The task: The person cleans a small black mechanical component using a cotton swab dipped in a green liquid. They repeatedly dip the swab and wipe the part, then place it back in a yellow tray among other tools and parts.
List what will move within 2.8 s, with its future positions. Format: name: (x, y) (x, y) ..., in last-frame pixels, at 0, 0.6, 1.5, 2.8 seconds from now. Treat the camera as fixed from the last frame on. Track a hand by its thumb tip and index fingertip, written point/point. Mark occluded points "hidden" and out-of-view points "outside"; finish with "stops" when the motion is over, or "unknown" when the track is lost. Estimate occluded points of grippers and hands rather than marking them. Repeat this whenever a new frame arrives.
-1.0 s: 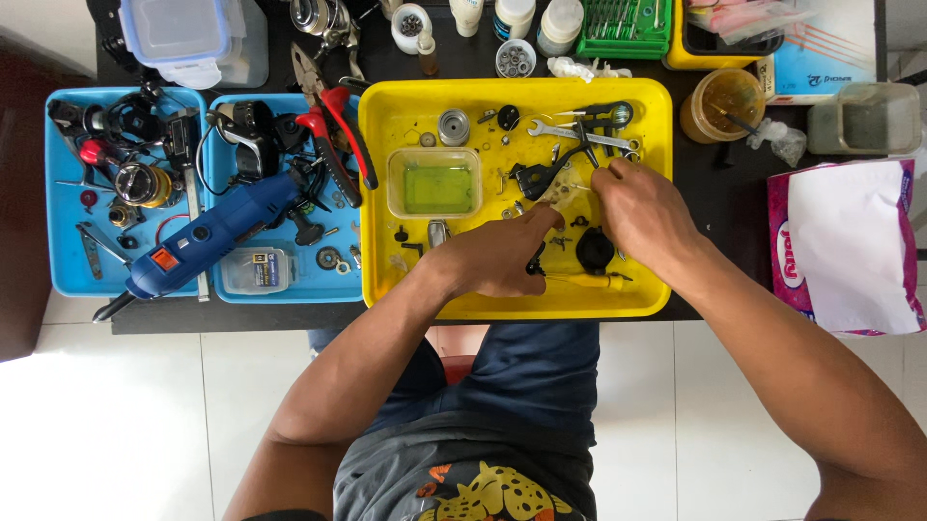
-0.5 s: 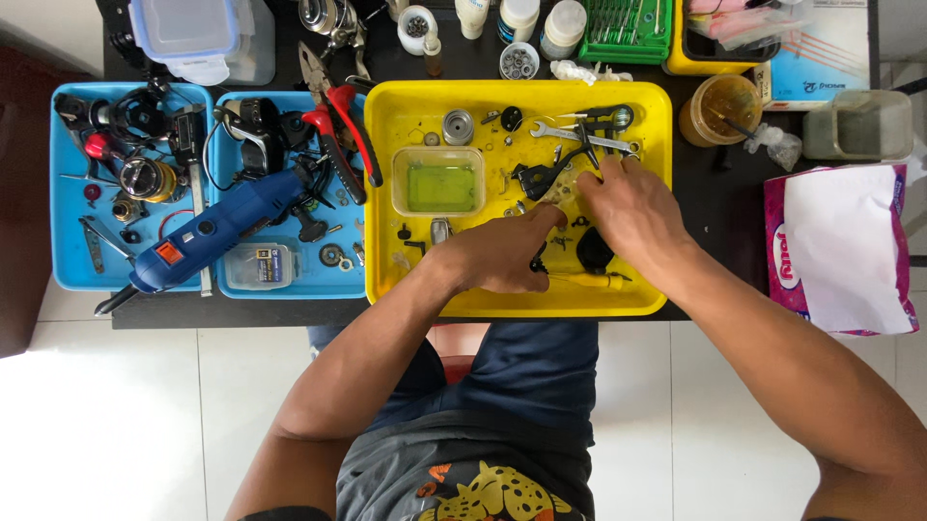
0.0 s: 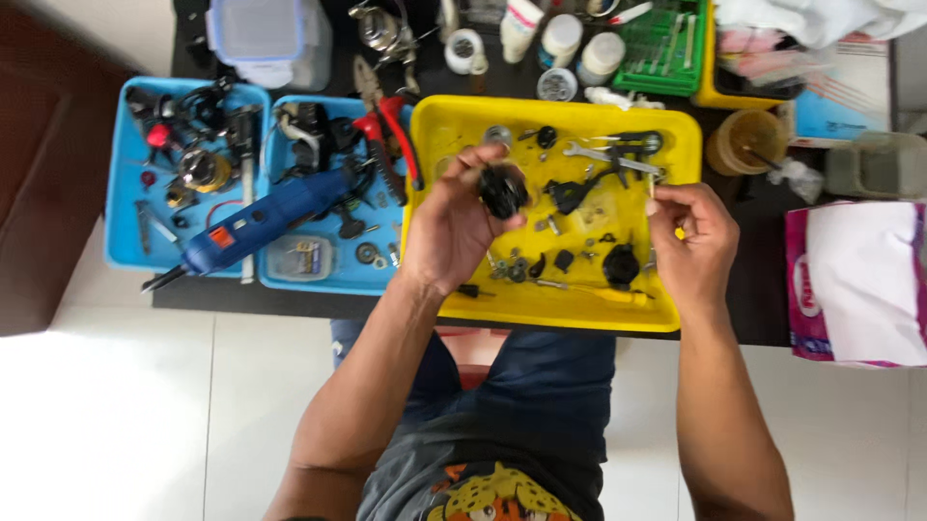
black round reel component: (501, 190) (444, 176) (445, 173) (384, 160)
cotton swab: (652, 190) (593, 178) (591, 162) (598, 155)
left hand: (484, 183)/(510, 158) (408, 178)/(432, 147) (409, 170)/(424, 161) (344, 167)/(351, 149)
right hand: (644, 210)/(649, 198) (593, 186)/(597, 177) (591, 170)/(592, 164) (599, 172)/(600, 166)

